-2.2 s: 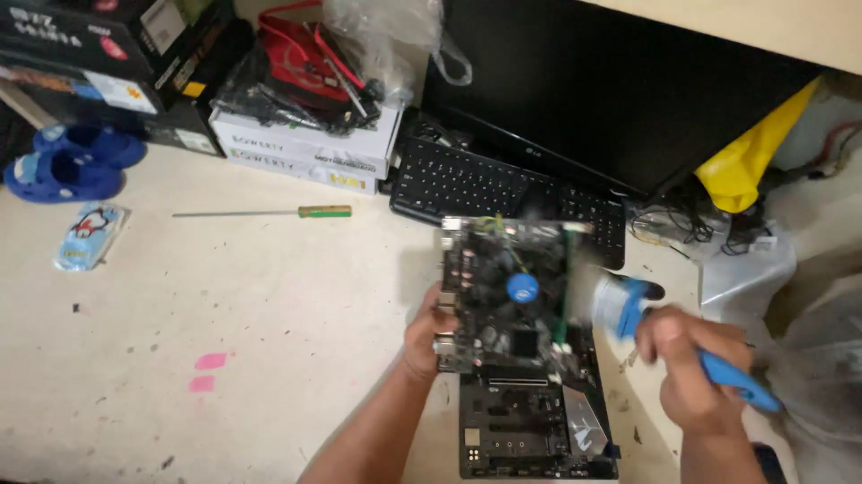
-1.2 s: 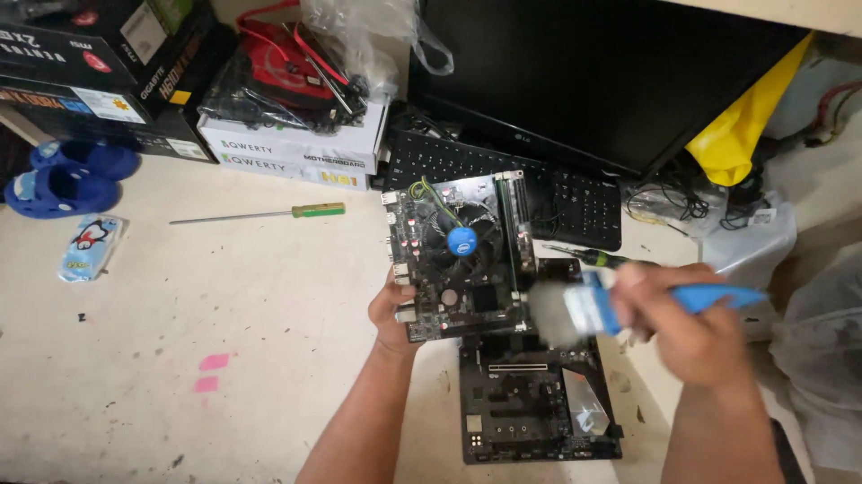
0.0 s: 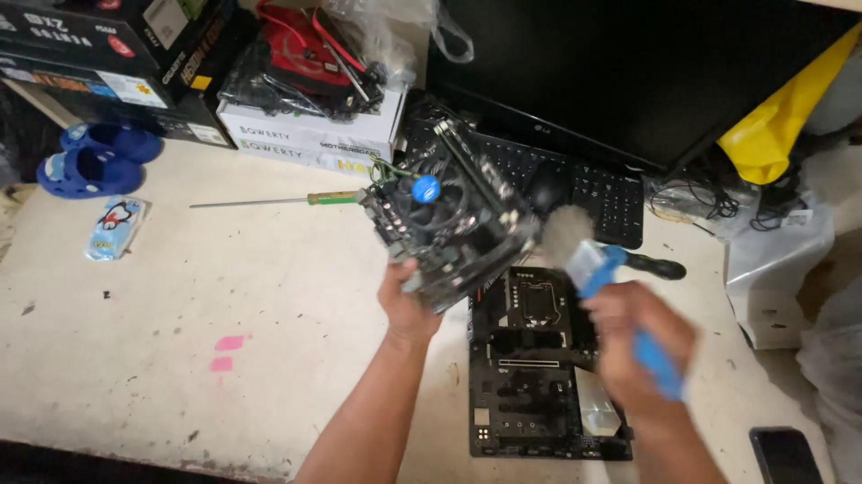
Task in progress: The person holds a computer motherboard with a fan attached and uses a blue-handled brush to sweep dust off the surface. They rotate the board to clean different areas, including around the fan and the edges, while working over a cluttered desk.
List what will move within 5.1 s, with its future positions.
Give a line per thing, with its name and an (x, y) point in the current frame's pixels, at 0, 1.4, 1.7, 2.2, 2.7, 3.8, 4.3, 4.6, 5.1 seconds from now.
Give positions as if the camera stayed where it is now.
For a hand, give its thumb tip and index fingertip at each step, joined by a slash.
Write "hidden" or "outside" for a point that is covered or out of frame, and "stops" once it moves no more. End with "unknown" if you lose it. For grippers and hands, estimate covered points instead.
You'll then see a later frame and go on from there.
small motherboard with CPU fan: (447, 215) (456, 204) (455, 205) (478, 209) (478, 214) (480, 221) (491, 223) (492, 224) (520, 244)
blue-handled paintbrush: (614, 298) (626, 262) (584, 337) (594, 312) (633, 273) (573, 287) (568, 331) (559, 338) (506, 302)
left hand: (417, 257)/(428, 219) (442, 259)/(426, 234) (452, 257)/(430, 227) (490, 278)/(465, 228) (491, 281)/(468, 239) (490, 282)/(466, 231) (483, 284)/(464, 241) (483, 281)/(469, 251) (492, 301)/(496, 274)
right hand: (612, 300)/(587, 315) (627, 265)/(600, 280) (576, 337)/(574, 365) (586, 311)/(580, 333) (638, 258)/(626, 283) (559, 271)/(558, 244) (528, 315)/(519, 320) (530, 344)/(518, 308) (487, 302)/(467, 270)

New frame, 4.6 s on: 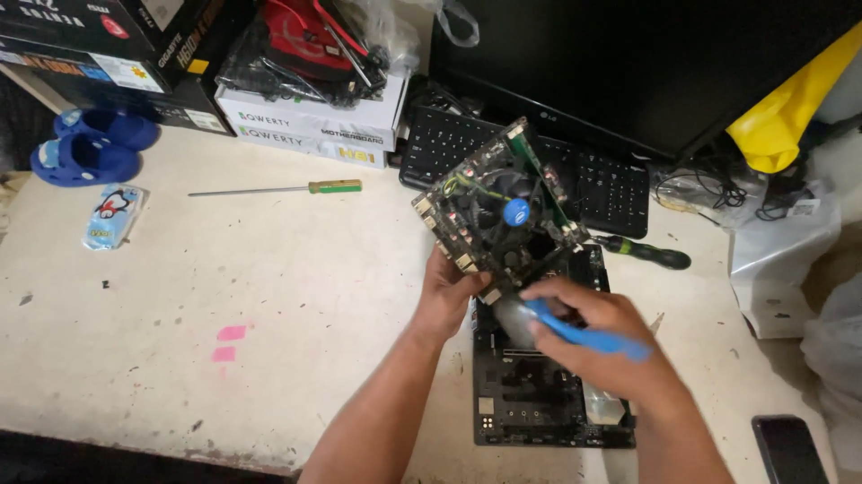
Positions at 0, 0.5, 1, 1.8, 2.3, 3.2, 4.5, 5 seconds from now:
small motherboard with CPU fan: (498, 214) (527, 234) (532, 289) (542, 252) (533, 299) (554, 299) (509, 262) (493, 262)
blue-handled paintbrush: (567, 329) (516, 293) (502, 269) (511, 309) (529, 272) (624, 208) (694, 364) (665, 344)
left hand: (489, 272)/(474, 242) (498, 292)/(502, 265) (506, 303)/(525, 281) (505, 299)/(521, 270) (500, 315)/(525, 268) (504, 331)/(529, 301) (455, 296)/(479, 242) (442, 288)/(433, 257)
right hand: (537, 336)/(525, 300) (496, 293)/(475, 261) (461, 287)/(431, 250) (500, 309)/(449, 315) (502, 266)/(480, 248) (572, 221)/(549, 188) (657, 340)/(638, 322) (623, 321)/(604, 310)

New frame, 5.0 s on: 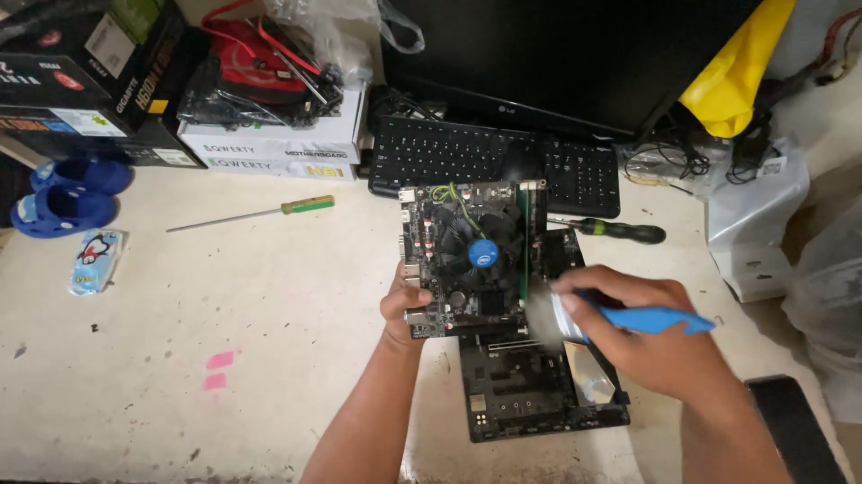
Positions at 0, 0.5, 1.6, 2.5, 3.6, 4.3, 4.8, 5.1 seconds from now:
small motherboard with CPU fan: (473, 259) (437, 236) (440, 235) (428, 263) (514, 265) (491, 263) (466, 268) (468, 277)
blue-handled paintbrush: (614, 319) (592, 326) (707, 290) (674, 358) (700, 319) (684, 306) (712, 325) (646, 358)
left hand: (425, 292)/(414, 262) (410, 277)/(410, 233) (409, 275)/(409, 232) (397, 299)/(420, 267) (514, 301)/(490, 269) (504, 322)/(475, 297) (482, 342)/(458, 300) (488, 353)/(477, 316)
right hand: (571, 302)/(556, 293) (557, 311)/(547, 300) (698, 272)/(694, 250) (649, 353)/(635, 332) (664, 312)/(701, 285) (655, 302)/(669, 275) (691, 302)/(677, 272) (616, 344)/(592, 329)

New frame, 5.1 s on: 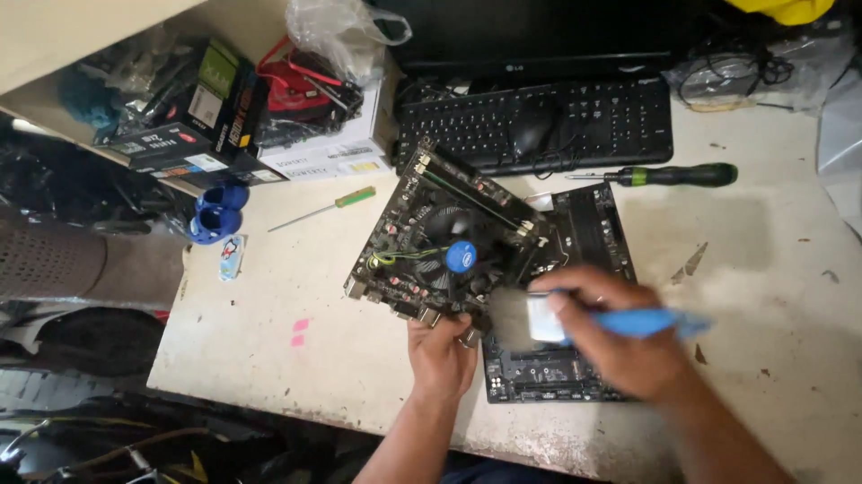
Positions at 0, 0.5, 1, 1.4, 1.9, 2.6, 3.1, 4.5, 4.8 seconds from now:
small motherboard with CPU fan: (444, 247) (457, 253) (465, 264) (490, 283) (476, 285) (495, 315) (470, 282) (466, 274) (469, 281)
blue-handled paintbrush: (593, 320) (580, 337) (540, 316) (578, 273) (625, 264) (603, 287) (548, 302) (525, 351) (598, 294)
left hand: (468, 318)/(454, 284) (467, 310)/(445, 269) (466, 311)/(461, 271) (457, 336)/(466, 295) (436, 332)/(443, 302) (436, 345)/(461, 313) (469, 330)/(468, 287) (460, 319)/(447, 269) (459, 327)/(449, 285)
right hand: (555, 306)/(535, 291) (543, 337)/(526, 310) (501, 321)/(478, 290) (529, 282)/(517, 232) (565, 248)/(579, 212) (544, 297)/(526, 250) (510, 292)/(496, 257) (482, 342)/(468, 318) (551, 266)/(556, 239)

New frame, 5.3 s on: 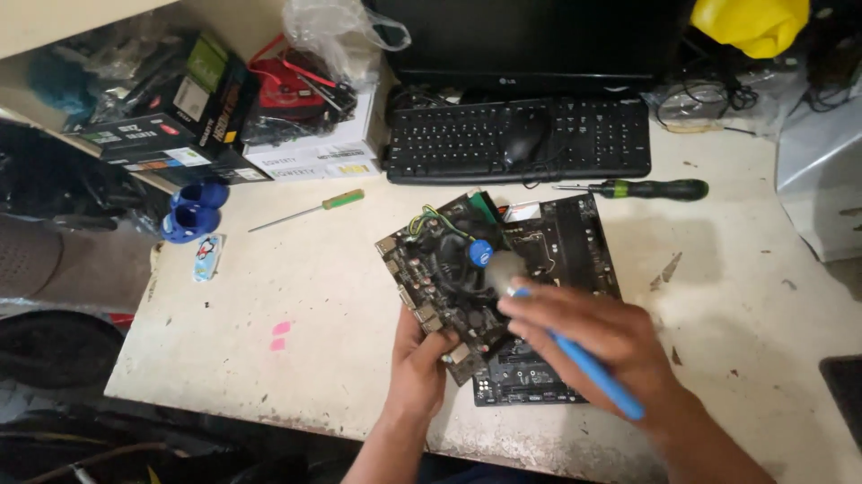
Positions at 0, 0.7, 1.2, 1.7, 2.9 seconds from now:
small motherboard with CPU fan: (455, 284) (471, 317) (479, 287) (495, 272) (476, 256)
blue-handled paintbrush: (559, 336) (741, 281) (729, 278) (695, 205) (451, 214)
left hand: (453, 334)/(444, 291) (410, 344)/(438, 304) (411, 312)/(433, 275) (436, 289)/(458, 263) (436, 282)/(458, 255)
right hand: (511, 337)/(508, 306) (706, 249)/(706, 221) (685, 244)/(694, 214) (653, 177)/(662, 152) (412, 205)/(407, 181)

